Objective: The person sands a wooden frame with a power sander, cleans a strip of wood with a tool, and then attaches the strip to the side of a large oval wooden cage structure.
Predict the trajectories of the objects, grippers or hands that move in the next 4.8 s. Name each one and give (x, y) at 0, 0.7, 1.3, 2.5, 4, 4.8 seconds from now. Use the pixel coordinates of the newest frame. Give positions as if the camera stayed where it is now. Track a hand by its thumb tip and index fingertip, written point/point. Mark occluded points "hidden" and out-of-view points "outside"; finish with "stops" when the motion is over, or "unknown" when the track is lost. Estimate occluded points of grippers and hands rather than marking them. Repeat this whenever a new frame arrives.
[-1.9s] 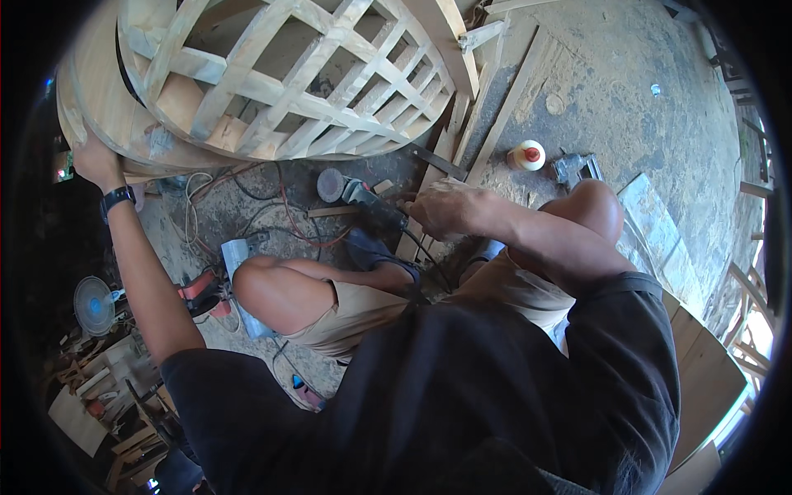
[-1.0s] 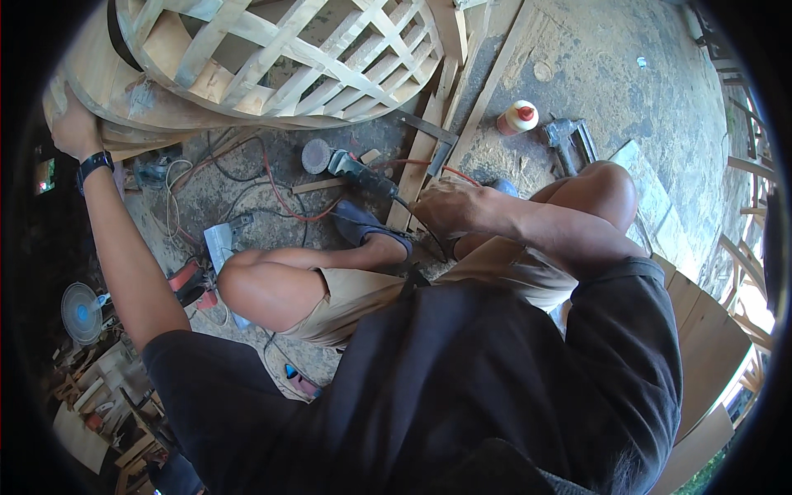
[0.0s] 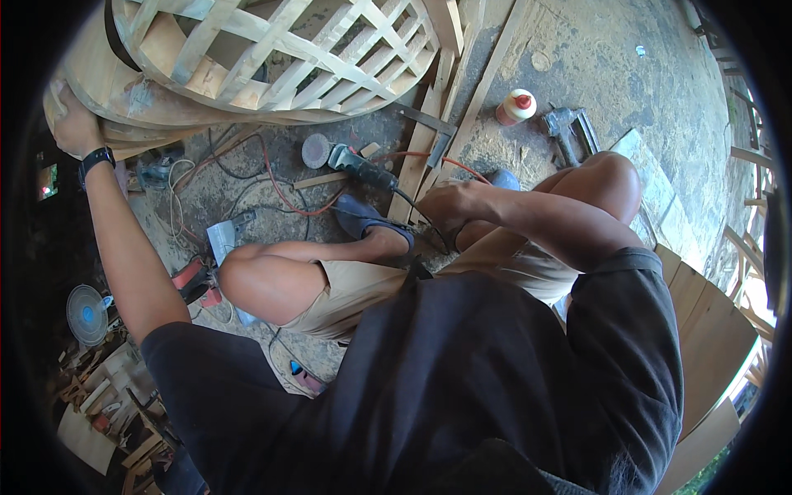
large oval wooden cage frame: (247, 56) (252, 50) (238, 20) (243, 7) (237, 14) (232, 19)
metal try square: (438, 130) (409, 123) (393, 139) stops
narrow wooden strip: (459, 72) (459, 72) (460, 61) (463, 50) (464, 23) (461, 20)
right hand: (444, 219)/(440, 217) (418, 127)/(430, 115) (443, 87)/(454, 84) (436, 85)/(456, 84) (475, 20)/(465, 22) (467, 16)/(456, 25)

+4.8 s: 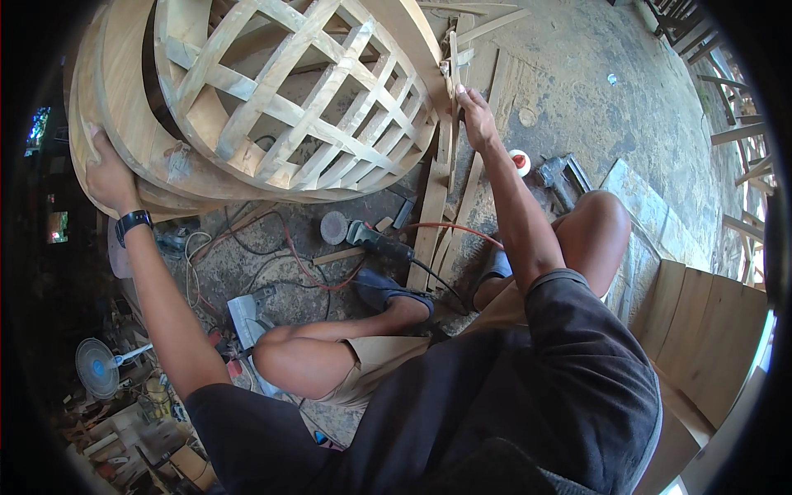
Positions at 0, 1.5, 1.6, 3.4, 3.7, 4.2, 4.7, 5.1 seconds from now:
large oval wooden cage frame: (254, 99) (258, 76) (256, 73) (321, 133) (259, 84) (247, 84) outside outside
narrow wooden strip: (454, 93) (449, 114) stops
left hand: (100, 126)/(102, 153) (84, 158)/(99, 157) (85, 157)/(103, 157) (121, 105)/(113, 133) (110, 148)/(103, 140) (114, 201)/(101, 203) unknown
right hand: (459, 88)/(450, 98) (501, 79)/(491, 55) (492, 78)/(481, 53) (513, 111)/(499, 82) (486, 178)/(458, 125) (448, 239)/(449, 227) (419, 266)/(425, 264) (608, 291)/(602, 303)

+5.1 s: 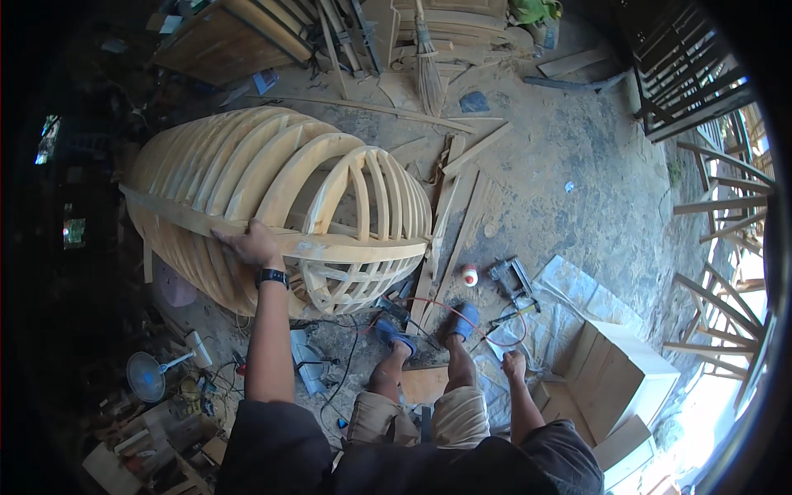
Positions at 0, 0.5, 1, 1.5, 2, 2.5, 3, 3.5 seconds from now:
large oval wooden cage frame: (278, 210) (285, 209) (277, 208) (242, 214) (213, 209) (237, 193) (248, 182) (242, 172)
left hand: (248, 221)/(213, 228) (247, 218)/(213, 227) (249, 220)/(215, 223) (260, 219)/(226, 221) (265, 218)/(227, 218) (264, 220)/(229, 219) (256, 249)/(225, 268) (257, 244)/(229, 264)
right hand: (505, 354)/(503, 359) (440, 353)/(439, 355) (484, 369)/(483, 370) (498, 359)/(495, 355) (537, 408)/(537, 403) (572, 395)/(572, 389) (641, 205)/(634, 207) (643, 202)/(638, 202)

